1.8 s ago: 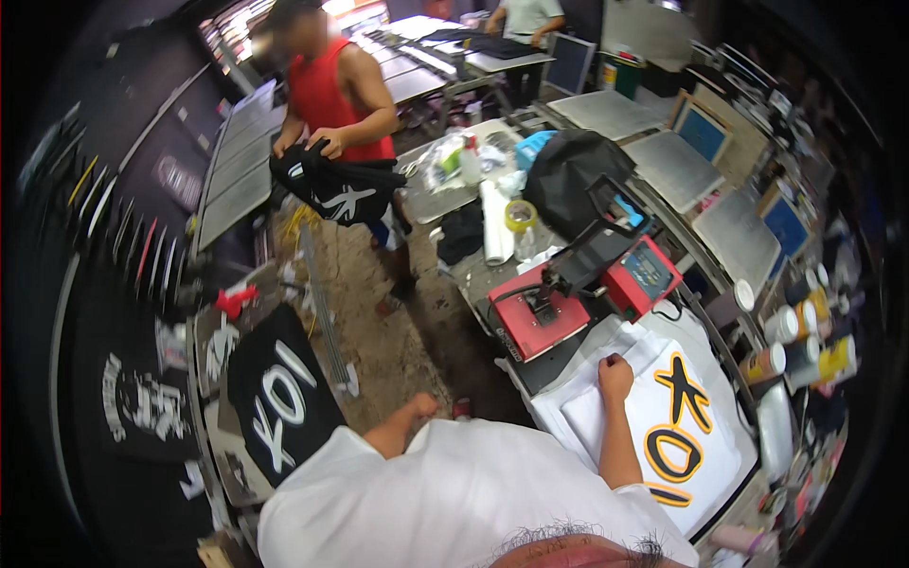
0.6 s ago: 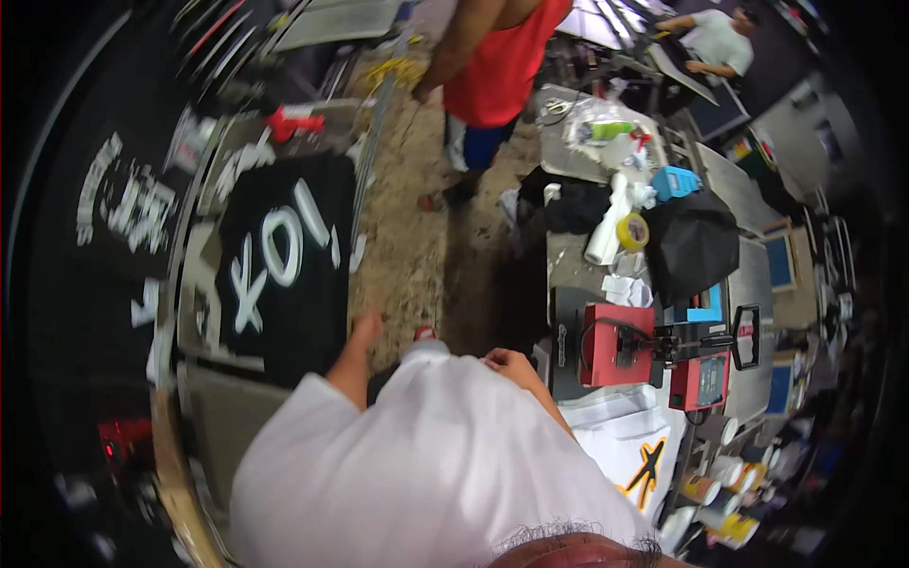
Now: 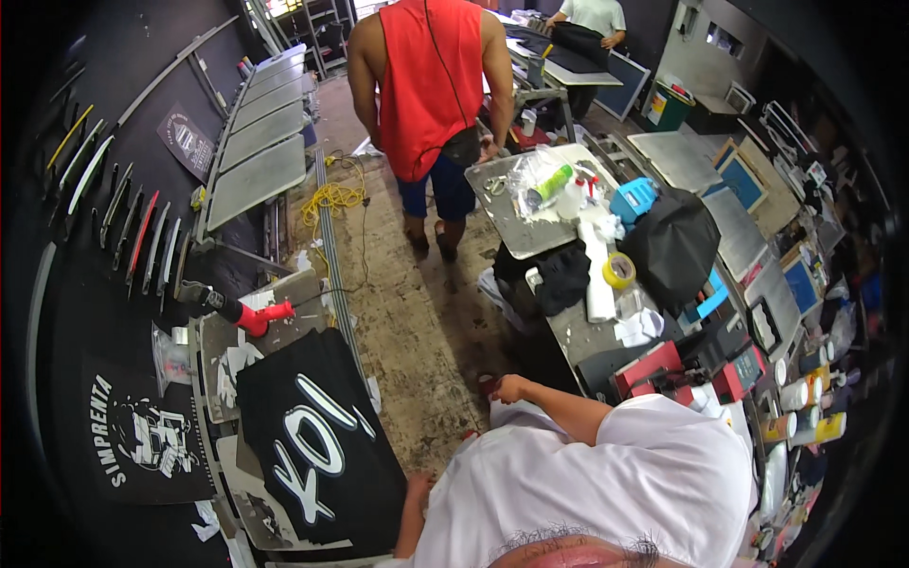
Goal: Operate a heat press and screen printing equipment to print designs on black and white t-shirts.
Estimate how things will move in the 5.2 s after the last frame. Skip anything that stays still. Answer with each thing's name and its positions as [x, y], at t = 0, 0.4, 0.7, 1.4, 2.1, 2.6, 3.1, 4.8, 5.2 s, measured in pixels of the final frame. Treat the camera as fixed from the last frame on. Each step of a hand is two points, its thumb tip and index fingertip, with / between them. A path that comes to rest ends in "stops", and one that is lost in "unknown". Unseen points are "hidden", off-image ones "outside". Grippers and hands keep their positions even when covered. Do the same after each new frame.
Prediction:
left hand: [431, 472]/[433, 476] [426, 473]/[430, 478] [413, 436]/[418, 441] [394, 422]/[399, 428] [386, 455]/[393, 459] [405, 499]/[414, 499] [385, 504]/[385, 497] outside [398, 500]/[407, 507]
right hand: [492, 396]/[499, 398] [479, 364]/[487, 367] [482, 345]/[487, 346] [458, 362]/[461, 377] [448, 370]/[459, 371] [336, 370]/[343, 372] [307, 364]/[316, 368] [320, 311]/[305, 309] [383, 374]/[380, 376]

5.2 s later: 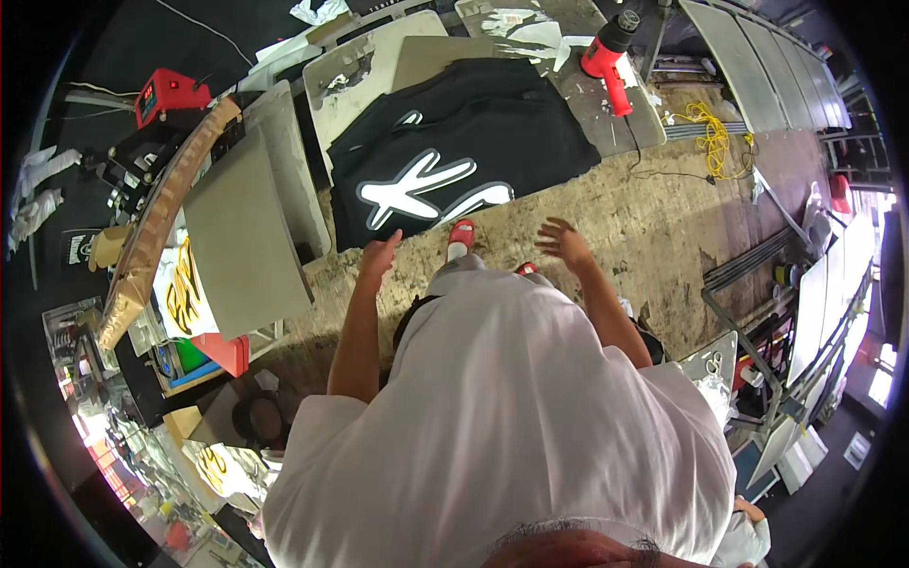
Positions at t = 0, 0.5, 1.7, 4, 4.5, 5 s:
black shirt with white KOI print: [466, 173] [466, 173] [464, 164] [523, 80] [554, 373] [502, 291]
left hand: [398, 232]/[390, 236] [406, 154]/[389, 133] [402, 153]/[379, 138] unknown
right hand: [552, 224]/[548, 217] [590, 281]/[586, 282] [588, 261]/[585, 264] unknown

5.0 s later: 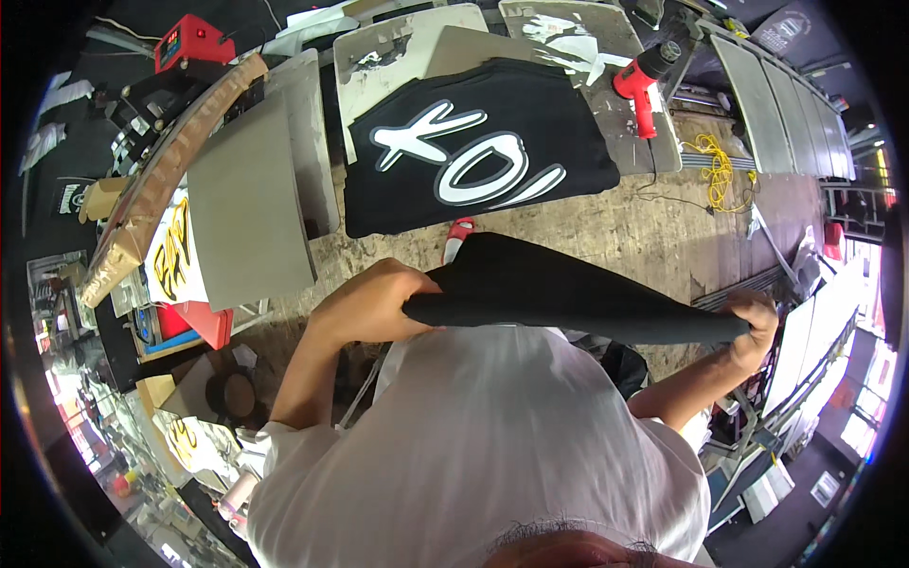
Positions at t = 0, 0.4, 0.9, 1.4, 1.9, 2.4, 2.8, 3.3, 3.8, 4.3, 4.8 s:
black shirt with white KOI print: [554, 291] [536, 259] [491, 148] [496, 150] [496, 150] [490, 149] [491, 147] [493, 143] [493, 143] [493, 143] [488, 150]
left hand: [433, 326]/[434, 290] [386, 251]/[373, 232] [390, 252]/[387, 253] [401, 294]/[415, 300] [407, 276]/[421, 286] [407, 265]/[421, 277] [409, 259]/[423, 272] [414, 220]/[413, 233] [419, 232]/[428, 248] [452, 88]/[452, 86] [449, 79]/[447, 77]
right hand: [729, 321]/[727, 307] [772, 201]/[766, 178] [595, 188]/[596, 181] [550, 309]/[549, 308] [602, 201]/[616, 196] [603, 179]/[607, 180] [620, 178]/[621, 182] [602, 259]/[600, 261] [587, 303]/[584, 301] [595, 311]/[588, 308] [545, 352]/[540, 356]

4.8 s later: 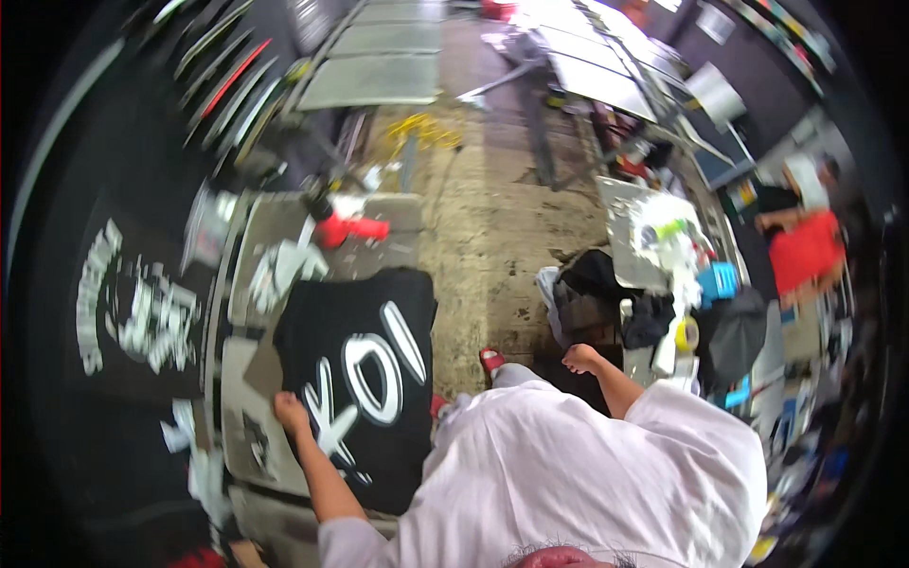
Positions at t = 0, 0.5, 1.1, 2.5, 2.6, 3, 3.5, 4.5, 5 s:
black shirt with white KOI print: [366, 381] [361, 370] [432, 381] outside outside outside outside outside outside
left hand: [290, 390]/[289, 390] [282, 387]/[282, 385] [547, 381]/[544, 377] outside outside outside outside outside outside
right hand: [563, 360]/[565, 364] [563, 380]/[564, 383] [541, 363]/[534, 331] [464, 551]/[459, 544] outside outside/[318, 565] [312, 542]/[306, 534] outside outside

